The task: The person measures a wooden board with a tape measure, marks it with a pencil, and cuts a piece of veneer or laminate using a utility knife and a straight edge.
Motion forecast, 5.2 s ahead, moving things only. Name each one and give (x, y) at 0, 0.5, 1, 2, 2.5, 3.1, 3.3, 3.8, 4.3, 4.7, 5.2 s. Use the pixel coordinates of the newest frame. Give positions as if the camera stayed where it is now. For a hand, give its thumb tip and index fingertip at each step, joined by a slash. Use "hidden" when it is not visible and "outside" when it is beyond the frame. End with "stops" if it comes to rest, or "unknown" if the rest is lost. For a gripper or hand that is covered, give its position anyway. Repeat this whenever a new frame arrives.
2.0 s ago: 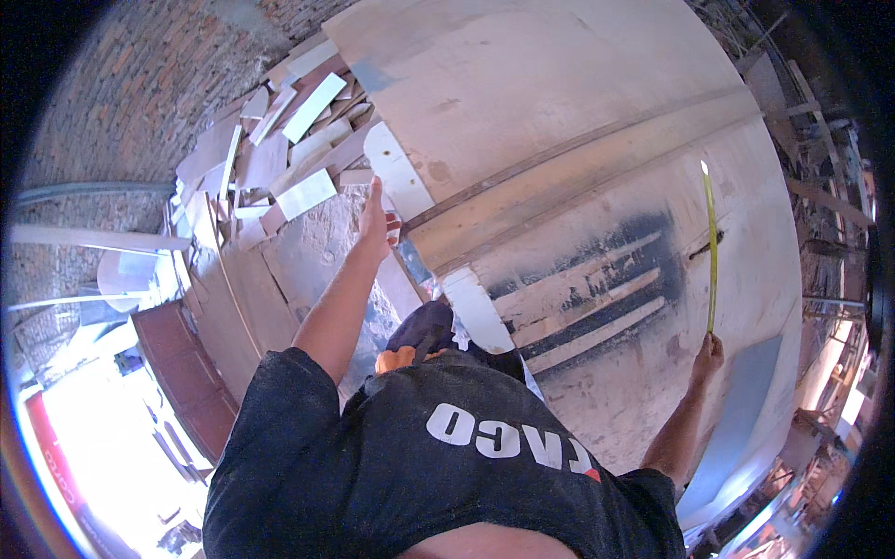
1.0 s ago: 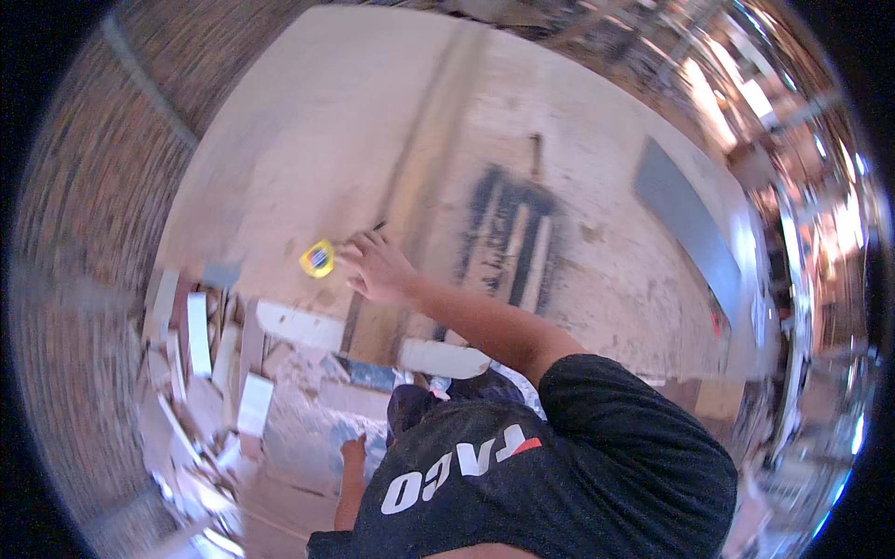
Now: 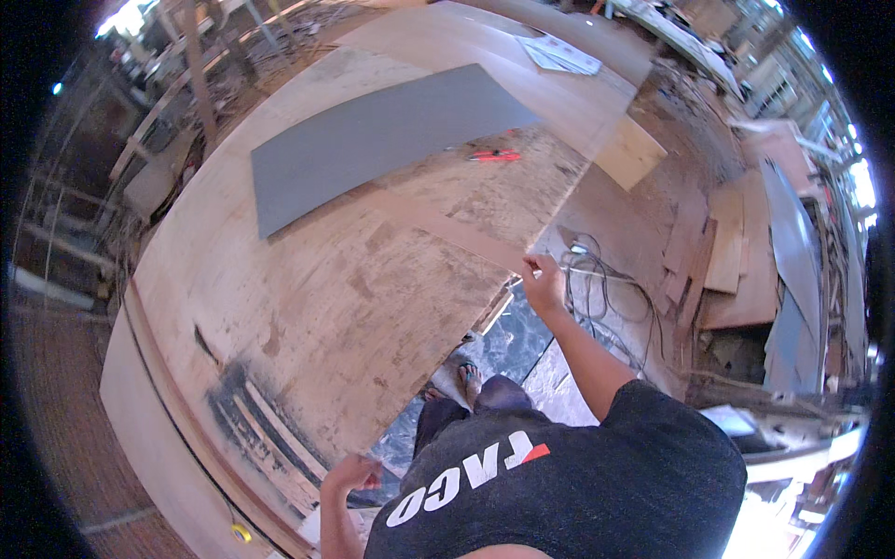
hammer: hidden hidden hidden hidden (466, 146) (455, 148) (471, 127) (489, 258) (309, 397) (275, 501) (284, 514)
wide wood-grain laminate sheet with gray back: (385, 137) (385, 137) (385, 137) (385, 137) (369, 130) (340, 125) stops
left hand: (381, 465)/(379, 473) (424, 330)/(413, 322) (517, 249)/(481, 231) (537, 256)/(487, 240) (536, 255)/(490, 235) (530, 250)/(494, 230) (534, 238)/(501, 222) (386, 479)/(373, 487) (301, 533)/outside (291, 516)/(266, 537) (293, 516)/(268, 534)
right hand: (526, 266)/(527, 261) (582, 258)/(583, 256) (634, 162)/(630, 168) (539, 120)/(534, 109) (489, 82)/(483, 84) (487, 144)/(484, 135) (497, 137)/(496, 130) (476, 251)/(475, 248) (313, 401)/(292, 397) (285, 504)/(265, 502) (297, 515)/(275, 515)

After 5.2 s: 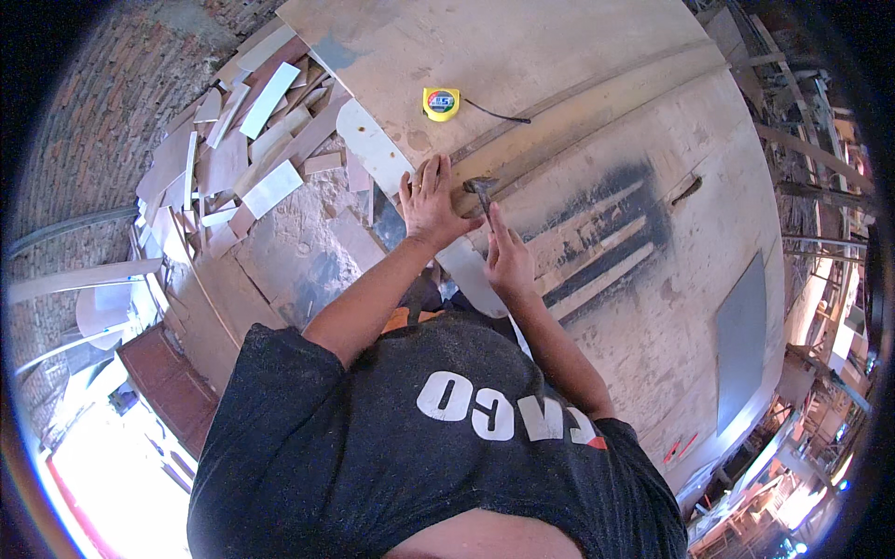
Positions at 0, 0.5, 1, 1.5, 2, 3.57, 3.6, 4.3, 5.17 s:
hammer: (488, 212) (544, 213) (661, 114) (641, 105) (518, 39) stops
long thin wood-grain strip: hidden hidden hidden hidden hidden (688, 369) (686, 364) (573, 187) (603, 93)
left hand: (480, 223)/(446, 156) (500, 210)/(461, 141) (560, 164)/(534, 102) (560, 164)/(536, 100) (556, 160)/(529, 96) (507, 300)/(513, 272) (509, 302)/(515, 273) (443, 287)/(445, 280) (397, 221)/(393, 224)
right hand: (491, 242)/(497, 207) (549, 237)/(563, 210) (660, 136)/(672, 117) (639, 125)/(655, 102) (598, 128)/(604, 120) (616, 444)/(618, 429) (614, 440)/(616, 426) (461, 308)/(482, 283) (535, 419)/(536, 413)

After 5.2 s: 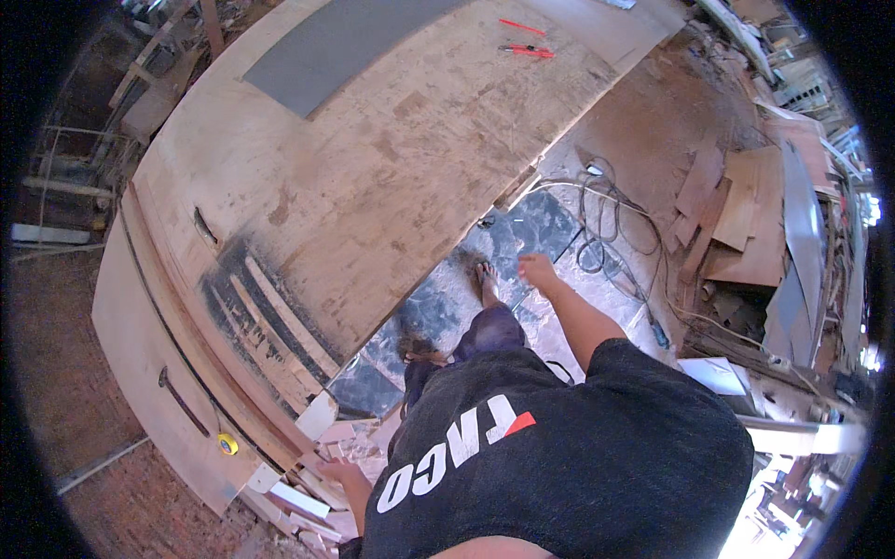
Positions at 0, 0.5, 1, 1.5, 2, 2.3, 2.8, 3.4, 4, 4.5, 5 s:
wide wood-grain laminate sheet with gray back: (343, 42) (343, 42) (343, 42) (343, 42) (381, 12) (380, 15) outside (378, 78) (453, 169) (493, 214) (459, 296)
black power cord with plug: (485, 222) (518, 239) (517, 221) (522, 228) hidden hidden hidden (520, 211) stops
left hand: (313, 453)/(320, 451) (413, 421)/(404, 418) (417, 379)/(401, 373) (399, 221)/(392, 221) (352, 92)/(337, 69) (341, 89)/(334, 70) (335, 20)/(339, 12) (294, 60)/(296, 65) (387, 246)/(386, 248) (487, 319)/(460, 304) (477, 415)/(446, 390)
right hand: (515, 266)/(512, 261) (529, 228)/(523, 228) (515, 221)/(511, 221) (516, 220)/(513, 221) (586, 261)/(586, 254) (603, 295)/(602, 297) (597, 288)/(595, 290) (554, 236)/(553, 224) (562, 250)/(553, 239) (611, 272)/(603, 255) (583, 333)/(575, 312)

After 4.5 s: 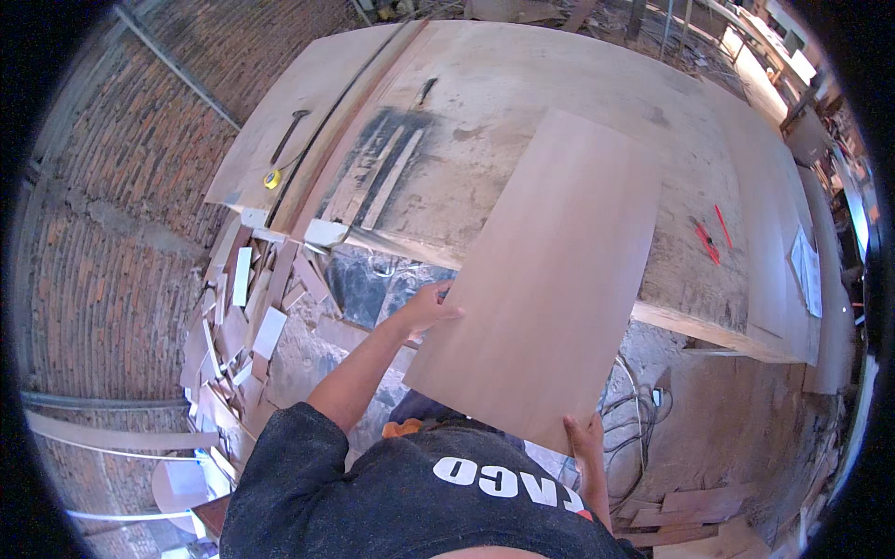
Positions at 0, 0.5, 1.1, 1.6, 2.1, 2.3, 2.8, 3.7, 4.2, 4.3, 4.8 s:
wide wood-grain laminate sheet with gray back: (552, 279) (418, 290) (285, 280) (309, 273) (305, 264) (301, 263) (302, 253) (342, 173) (353, 153) (353, 149) (353, 136)
left hand: (464, 312)/(466, 290) (377, 328)/(389, 294) (277, 322)/(281, 298) (286, 332)/(289, 327) (279, 328)/(280, 320) (279, 328)/(279, 319) (282, 316)/(282, 308) (309, 298)/(313, 276) (313, 273)/(319, 256) (317, 270)/(323, 256) (310, 258)/(316, 246)
right hand: (565, 419)/(578, 406) (496, 422)/(512, 410) (399, 405)/(417, 395) (381, 405)/(407, 381) (370, 387)/(391, 361) (371, 384)/(388, 357) (372, 369)/(390, 342) (391, 284)/(418, 263) (391, 281)/(422, 254) (389, 297)/(408, 263) (404, 290)/(409, 274)

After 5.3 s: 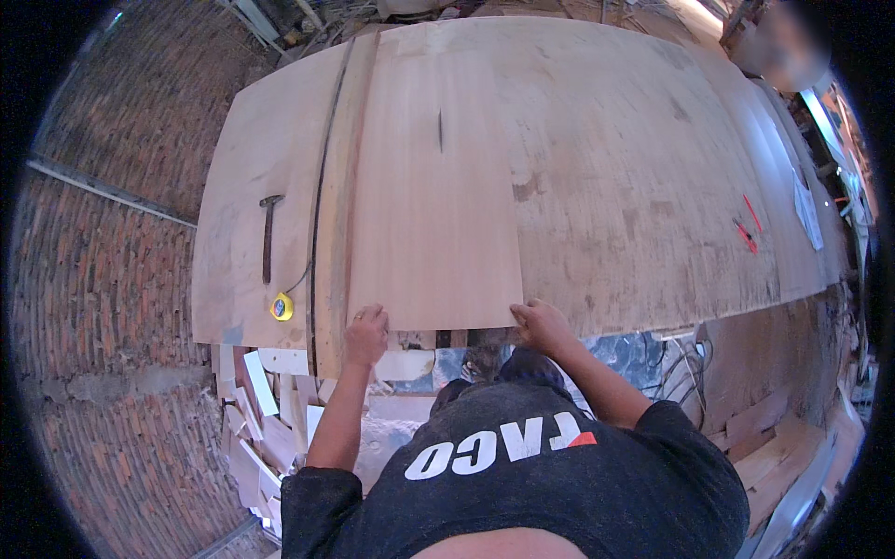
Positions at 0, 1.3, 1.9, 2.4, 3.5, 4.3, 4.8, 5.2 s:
wide wood-grain laminate sheet with gray back: (436, 189) (434, 88) (433, 76) (506, 79) (603, 180) stops
narrow laminate piece with gray back: hidden hidden hidden (401, 54) (244, 198) (245, 221) stops
left hand: (383, 326)/(384, 315) (380, 180)/(381, 177) (378, 162)/(378, 159) (363, 89)/(361, 87) (226, 304)/(206, 298) (391, 319)/(362, 315) (436, 358)/(412, 365) (410, 438)/(398, 437)
right hand: (516, 328)/(515, 308) (504, 171)/(501, 159) (498, 150)/(494, 138) (565, 156)/(562, 148) (650, 298)/(655, 287) (722, 358)/(720, 362) (778, 272)/(781, 277) (787, 262)/(782, 261)

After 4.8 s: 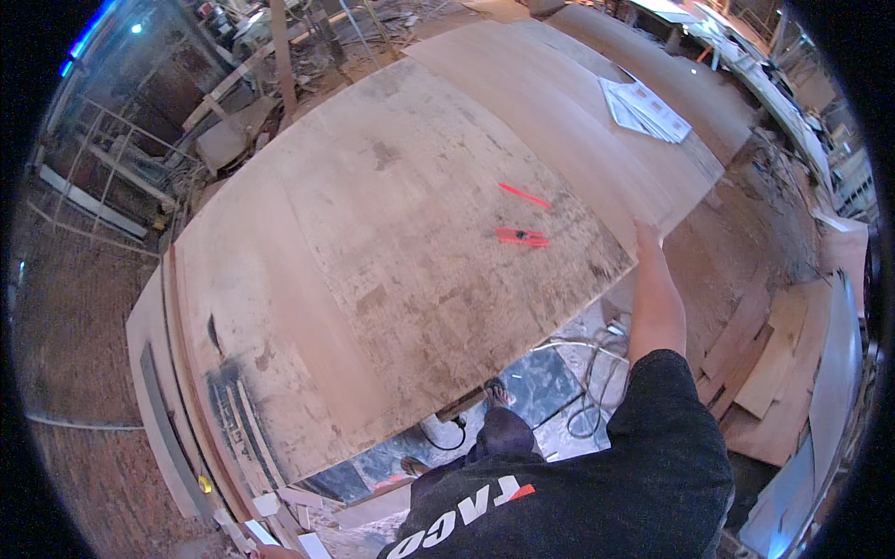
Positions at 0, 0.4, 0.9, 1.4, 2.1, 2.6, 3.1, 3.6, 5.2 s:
wood-grain laminate sheet: (566, 133) (562, 130) (506, 231) (437, 348) (335, 462) (293, 511) (298, 492) (284, 481) (238, 402)
left hand: (259, 502)/(251, 509) (271, 552)/(266, 552) (433, 425)/(432, 412) (352, 491)/(348, 470) outside outside outside outside (282, 513)/(272, 502)
right hand: (633, 215)/(644, 214) (633, 199)/(629, 200) (487, 354)/(479, 351) (498, 474)/(499, 470) (375, 470)/(372, 459) (310, 509)/(305, 499) (325, 518)/(315, 490) (310, 503)/(301, 474) (297, 493)/(297, 489)

